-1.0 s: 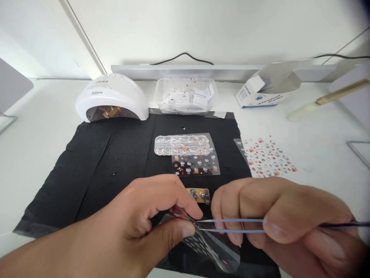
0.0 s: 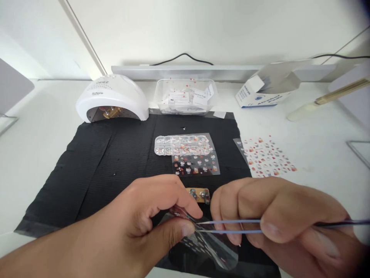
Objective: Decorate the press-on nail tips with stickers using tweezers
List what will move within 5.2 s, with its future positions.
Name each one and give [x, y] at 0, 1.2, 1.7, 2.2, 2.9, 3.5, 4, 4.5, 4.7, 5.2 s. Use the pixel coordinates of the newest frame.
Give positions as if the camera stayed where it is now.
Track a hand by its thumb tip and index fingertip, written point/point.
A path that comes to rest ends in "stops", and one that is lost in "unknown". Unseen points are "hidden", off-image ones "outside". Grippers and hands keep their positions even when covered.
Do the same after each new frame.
blue-purple tweezers: hidden [282, 210] [281, 203] [282, 195] [283, 202] [284, 203] [321, 184] [266, 208] [267, 213] [251, 136]
clear sticker sheet with multicolored cartoon characters: [207, 243] [189, 238] [191, 240] [192, 241] [189, 240] [187, 235] [188, 218] [193, 199] [197, 203] [194, 155]
left hand: [188, 220]/[196, 222] [192, 212]/[198, 207] [193, 221]/[197, 204] [196, 223]/[196, 201] [192, 218]/[191, 197] [190, 207]/[185, 207] [183, 190]/[177, 194] [180, 192]/[185, 197] [181, 190]/[183, 193] [162, 169]/[169, 154]

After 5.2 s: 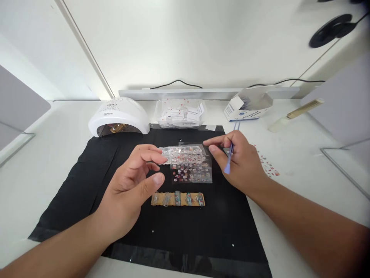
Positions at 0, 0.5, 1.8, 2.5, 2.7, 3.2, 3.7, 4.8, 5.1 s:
blue-purple tweezers: [232, 147] [277, 179] [248, 191] [247, 193] [243, 193] [237, 186] [230, 182] [247, 191] [244, 199]
left hand: [162, 173]/[167, 161] [163, 175]/[170, 167] [168, 184]/[174, 176] [169, 180]/[174, 177] [169, 175]/[175, 174] [174, 214]/[175, 192] [175, 205]/[173, 197] [173, 206]/[178, 190] [170, 201]/[178, 194]
right hand: [210, 147]/[227, 150] [284, 169]/[246, 157] [243, 189]/[232, 188] [234, 186]/[229, 186] [232, 187]/[228, 187] [221, 178]/[219, 182] [214, 176]/[214, 181] [225, 175]/[228, 180] [228, 186]/[230, 191]

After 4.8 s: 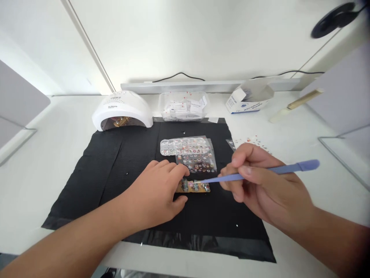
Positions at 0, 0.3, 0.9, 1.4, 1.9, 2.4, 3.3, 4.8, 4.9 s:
blue-purple tweezers: [256, 174] [250, 182] [241, 180] [240, 179] [239, 178] [240, 179] [240, 179] [247, 174] [249, 172]
left hand: [181, 194]/[185, 179] [178, 190]/[184, 183] [184, 193]/[185, 186] [184, 190]/[184, 189] [185, 191]/[183, 190] [184, 190]/[183, 190] [185, 190]/[185, 189] [186, 188]/[189, 195] [187, 188]/[189, 195]
right hand: [234, 161]/[237, 165] [235, 172]/[237, 176] [227, 171]/[227, 178] [224, 171]/[224, 178] [224, 169]/[224, 176] [224, 171]/[224, 177] [221, 173]/[224, 178] [237, 165]/[237, 172] [238, 164]/[239, 170]

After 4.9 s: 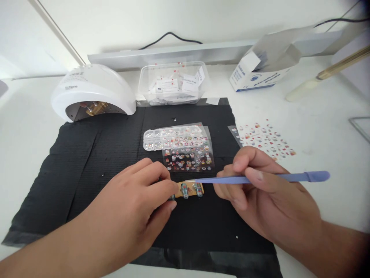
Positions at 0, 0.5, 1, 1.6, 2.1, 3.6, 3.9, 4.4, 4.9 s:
blue-purple tweezers: [258, 179] [255, 175] [259, 175] [261, 178] [261, 180] [260, 179] [260, 179] [258, 179] [270, 147]
left hand: [170, 195]/[174, 204] [171, 194]/[181, 201] [165, 192]/[174, 191] [175, 198]/[178, 191] [167, 193]/[180, 196] [167, 199]/[171, 201] [166, 199]/[167, 201] [143, 168]/[145, 174] [140, 151]/[143, 148]
right hand: [243, 164]/[243, 174] [239, 160]/[239, 166] [244, 159]/[242, 167] [245, 162]/[238, 173] [242, 164]/[237, 175] [242, 165]/[237, 173] [244, 166]/[237, 174] [244, 165]/[235, 172] [253, 138]/[247, 137]

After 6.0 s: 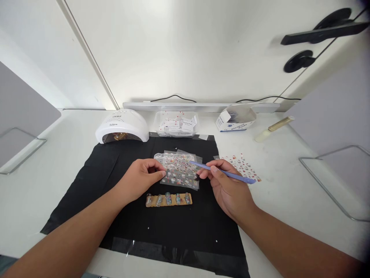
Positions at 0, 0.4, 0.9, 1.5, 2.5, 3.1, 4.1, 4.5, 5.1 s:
blue-purple tweezers: [222, 172] [226, 170] [231, 173] [233, 184] [238, 194] [238, 194] [233, 198] [233, 199] [234, 203]
clear Hello Kitty sticker sheet: [178, 169] [165, 164] [167, 166] [167, 156] [189, 173] [191, 174] [184, 186] [184, 187] [183, 195]
left hand: [166, 172]/[164, 175] [153, 162]/[152, 161] [156, 166]/[156, 167] [154, 163]/[152, 159] [165, 198]/[167, 182] [167, 199]/[171, 185] [164, 197]/[173, 178] [165, 198]/[172, 179] [165, 200]/[174, 183]
right hand: [210, 163]/[209, 166] [214, 163]/[213, 165] [219, 165]/[216, 166] [226, 183]/[220, 181] [231, 195]/[223, 189] [235, 194]/[227, 188] [229, 204]/[218, 194] [229, 203]/[219, 194] [226, 208]/[216, 202]

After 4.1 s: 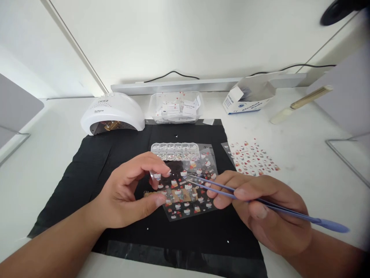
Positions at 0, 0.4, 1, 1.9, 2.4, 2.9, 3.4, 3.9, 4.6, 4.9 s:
blue-purple tweezers: [261, 202] [262, 202] [265, 209] [267, 215] [276, 212] [272, 225] [267, 219] [260, 212] [266, 215] [268, 220]
clear Hello Kitty sticker sheet: [188, 184] [188, 184] [188, 195] [185, 199] [187, 191] [186, 217] [187, 207] [183, 214] [190, 209] [191, 208]
left hand: [162, 198]/[172, 174] [164, 199]/[171, 175] [164, 201]/[175, 181] [165, 189]/[172, 185] [160, 183]/[163, 179] [171, 203]/[179, 192] [171, 197]/[182, 188] [175, 202]/[183, 185] [177, 206]/[188, 194] [178, 205]/[190, 197]
right hand: [253, 208]/[238, 196] [253, 207]/[240, 195] [251, 215]/[238, 208] [248, 220]/[232, 210] [255, 217]/[243, 205] [254, 234]/[234, 222] [257, 231]/[236, 219] [253, 216]/[236, 211] [255, 219]/[236, 214] [266, 223]/[246, 224]

